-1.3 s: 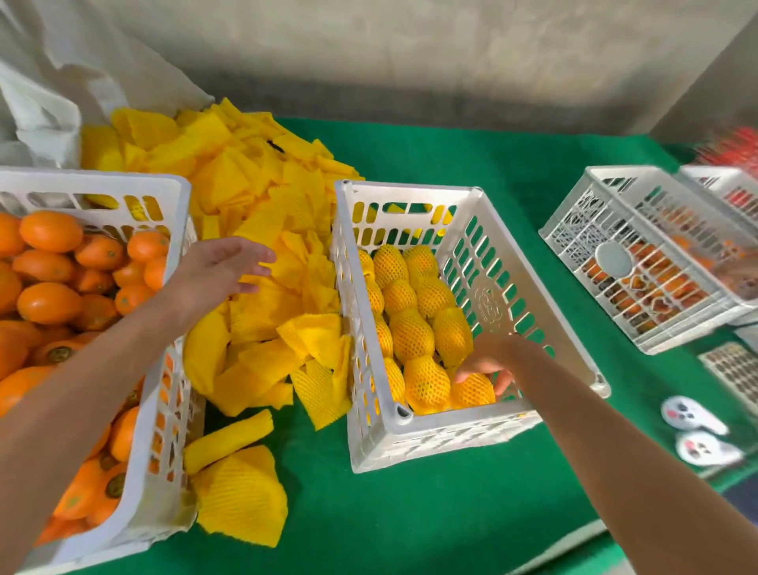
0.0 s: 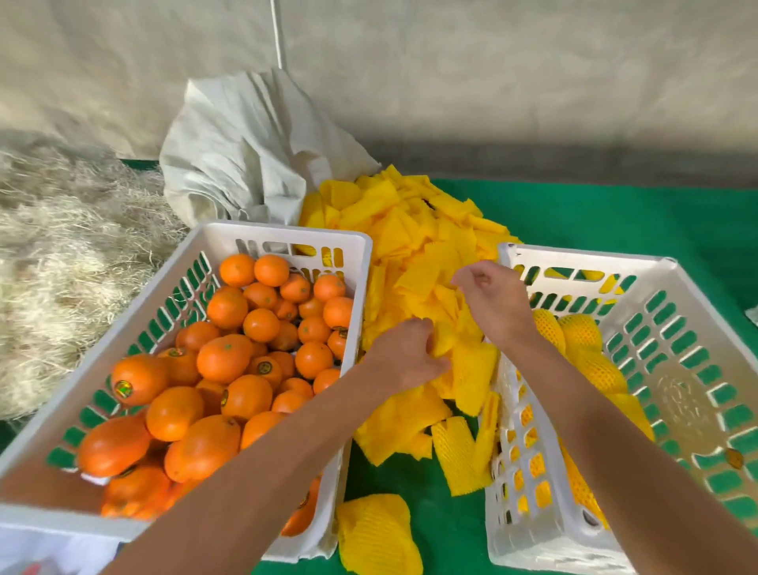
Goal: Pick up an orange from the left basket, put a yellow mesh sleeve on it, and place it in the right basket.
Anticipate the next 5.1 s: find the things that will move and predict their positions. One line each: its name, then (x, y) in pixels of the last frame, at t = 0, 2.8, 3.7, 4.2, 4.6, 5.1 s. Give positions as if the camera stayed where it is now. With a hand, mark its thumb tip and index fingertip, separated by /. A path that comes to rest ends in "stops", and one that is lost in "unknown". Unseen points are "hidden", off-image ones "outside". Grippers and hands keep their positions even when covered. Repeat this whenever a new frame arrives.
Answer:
yellow mesh sleeve: (436, 344) (440, 302) (403, 281) (402, 280) (404, 281) (416, 283)
orange: (340, 344) (328, 310) (374, 293) (405, 281) (404, 282) (415, 279)
left hand: (448, 361)/(426, 350) (346, 315)/(318, 312) (427, 285)/(417, 256) (394, 268)/(410, 266) (397, 270)/(411, 269) (386, 271)/(408, 270)
right hand: (462, 270)/(455, 277) (450, 270)/(449, 275) (407, 314)/(400, 281) (430, 266)/(420, 259) (420, 279)/(423, 253) (446, 265)/(436, 265)

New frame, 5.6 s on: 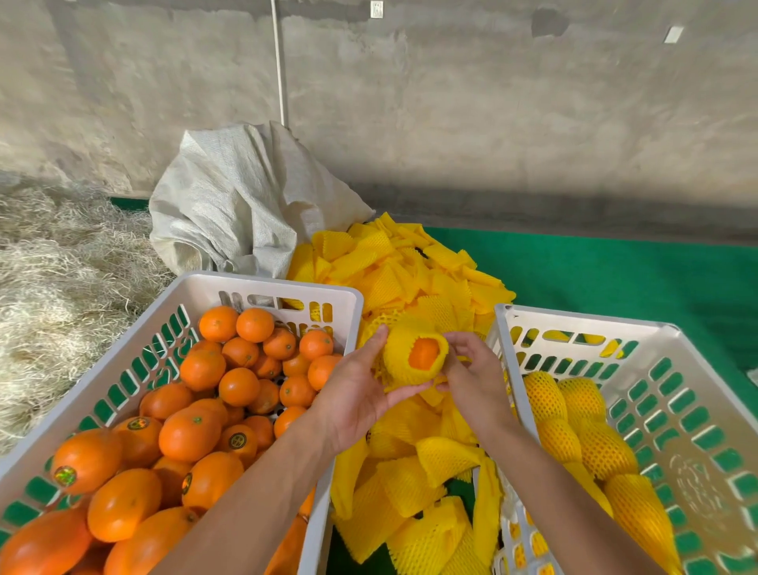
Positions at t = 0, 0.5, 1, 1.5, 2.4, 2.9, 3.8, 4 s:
yellow mesh sleeve: (410, 349) (407, 349) (428, 342) (615, 372) (604, 393) (604, 389) (612, 385) (616, 380)
orange: (419, 352) (408, 349) (428, 342) (616, 374) hidden hidden hidden hidden
left hand: (389, 327)/(408, 330) (395, 336)/(400, 335) (419, 356)/(414, 342) (422, 377)/(426, 367) (424, 390)/(428, 393) (430, 396)/(436, 399) (432, 405)/(433, 407) (433, 405)/(434, 406)
right hand: (444, 335)/(438, 334) (403, 370)/(416, 328) (423, 367)/(450, 321) (593, 390)/(649, 360) (609, 409)/(618, 385) (611, 399)/(613, 360) (617, 395)/(621, 359) (607, 402)/(622, 353)

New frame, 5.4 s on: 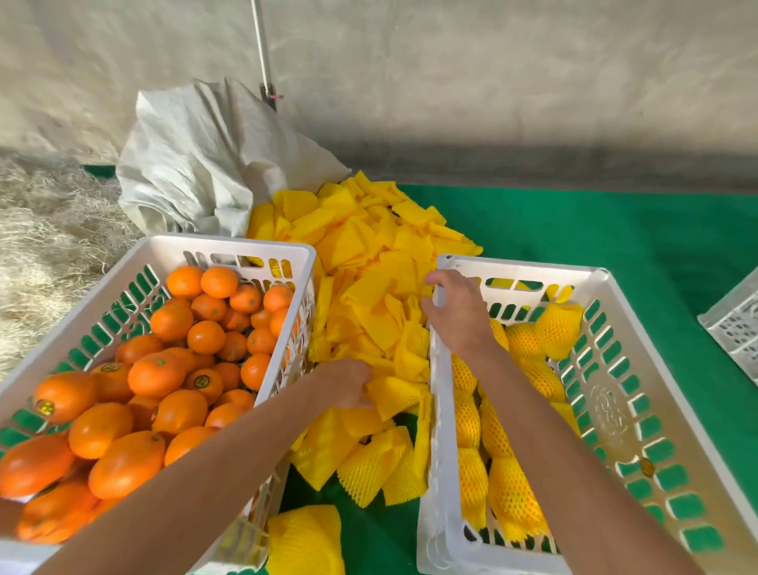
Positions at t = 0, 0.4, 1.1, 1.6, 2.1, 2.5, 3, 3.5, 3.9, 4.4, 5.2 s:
yellow mesh sleeve: (391, 395) (396, 370) (353, 294) (358, 295) (355, 295) (356, 288) (356, 290) (366, 284) (376, 277) (347, 283) (339, 286)
orange: (263, 341) (263, 341) (263, 341) (263, 341) (263, 341) (263, 341) (261, 341) (248, 296) (337, 269) (340, 292) (340, 292)
left hand: (373, 406)/(365, 379) (382, 360)/(374, 362) (346, 294)/(352, 282) (345, 290)/(356, 293) (332, 279)/(352, 283) unknown
right hand: (424, 299)/(426, 283) (385, 286)/(389, 284) (365, 283)/(359, 300) (377, 292)/(373, 292) (382, 280)/(361, 280) (386, 276)/(381, 272) (384, 277)/(378, 272) (386, 274)/(387, 270) (399, 275)/(390, 263) (344, 312)/(361, 261) (369, 274)/(363, 274)

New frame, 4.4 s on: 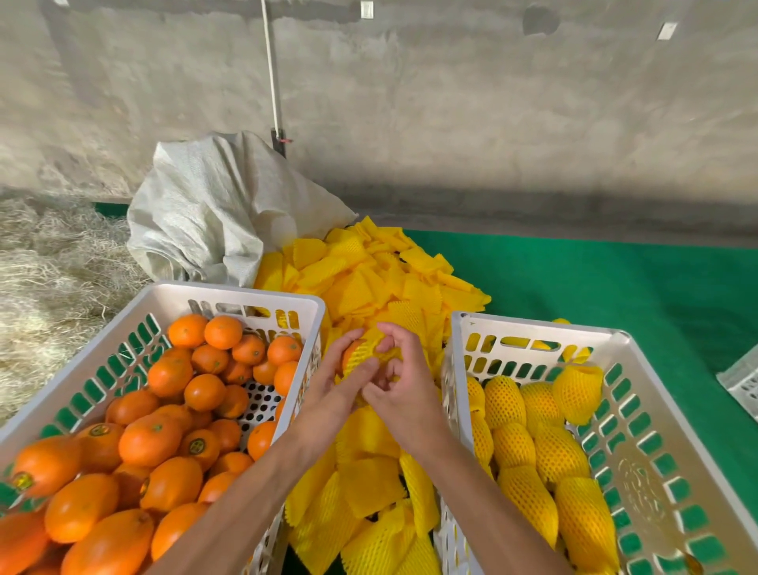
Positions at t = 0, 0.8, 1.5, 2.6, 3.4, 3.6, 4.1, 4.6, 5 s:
yellow mesh sleeve: (366, 352) (356, 353) (357, 351) (338, 351) (510, 346) (575, 382) (581, 424) (592, 425) (592, 425)
orange: (355, 356) (354, 354) (359, 345) (336, 344) (519, 345) (575, 384) (580, 401) (584, 416) (587, 427)
left hand: (373, 358)/(367, 330) (318, 337)/(343, 339) (317, 337)/(320, 380) (336, 349)/(347, 346) (378, 369)/(396, 380) (386, 382)/(399, 395) (391, 411)/(396, 417) (382, 429)/(377, 438) (373, 426)/(367, 422)
right hand: (359, 377)/(379, 323) (387, 338)/(379, 335) (365, 361)/(369, 332) (374, 364)/(379, 376) (489, 349)/(541, 306) (548, 387)/(600, 353) (569, 437)/(597, 406) (516, 373)/(550, 353) (390, 374)/(394, 359)

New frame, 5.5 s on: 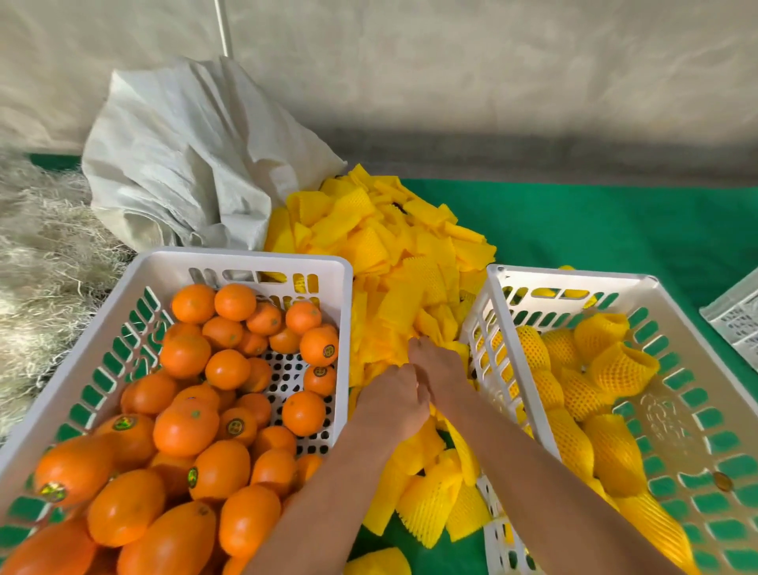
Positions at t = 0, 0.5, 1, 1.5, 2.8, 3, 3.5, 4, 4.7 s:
yellow mesh sleeve: (426, 397) (415, 345) (415, 311) (418, 315) (425, 308) (423, 304) (441, 291) (436, 315) (421, 315)
orange: (303, 413) (303, 413) (303, 413) (303, 413) (308, 399) (292, 340) (398, 299) (395, 307) (424, 318)
left hand: (422, 379)/(413, 373) (423, 334)/(417, 321) (423, 306)/(409, 304) (385, 336)/(400, 319) (322, 416)/(302, 382) (312, 345)/(275, 324) (406, 307)/(378, 286) (405, 304)/(378, 277) (398, 306)/(408, 294)
right hand: (413, 364)/(416, 348) (417, 307)/(427, 326) (424, 308)/(416, 289) (435, 306)/(423, 303) (459, 282)/(445, 286) (463, 279)/(448, 283) (459, 298)/(456, 275) (434, 310)/(436, 293) (404, 335)/(426, 292)

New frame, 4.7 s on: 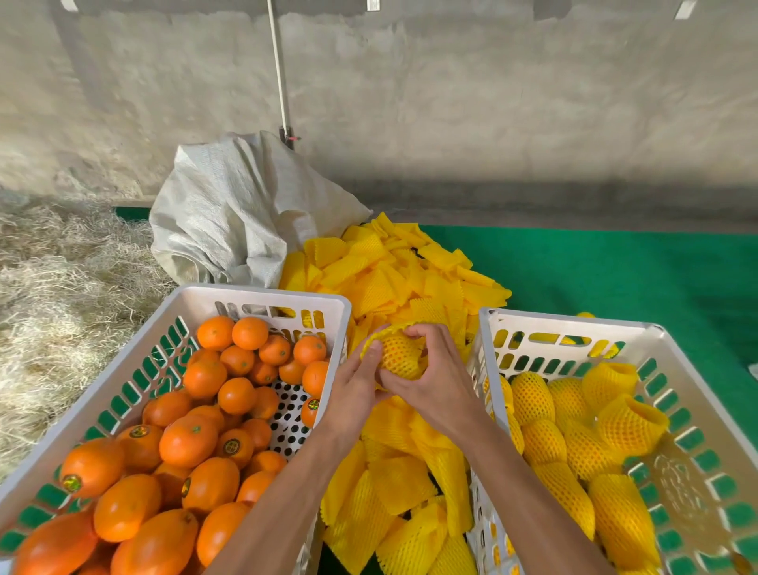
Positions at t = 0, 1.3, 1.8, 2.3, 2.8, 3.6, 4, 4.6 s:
yellow mesh sleeve: (399, 352) (378, 341) (374, 349) (391, 355) (406, 344) (653, 474) (643, 474) (666, 497)
orange: (399, 354) (370, 331) (378, 343) (385, 355) (401, 343) hidden hidden (664, 498)
left hand: (378, 342)/(392, 332) (355, 338)/(383, 335) (351, 332)/(383, 336) (361, 327)/(377, 327) (364, 328)/(383, 328) (394, 375)/(404, 391) (398, 383)/(407, 401) (415, 517)/(406, 461)
right hand: (380, 370)/(405, 330) (416, 336)/(412, 317) (384, 353)/(395, 319) (429, 335)/(431, 332) (396, 357)/(437, 297) (609, 471)/(679, 419) (608, 469)/(652, 445) (462, 359)/(477, 346)

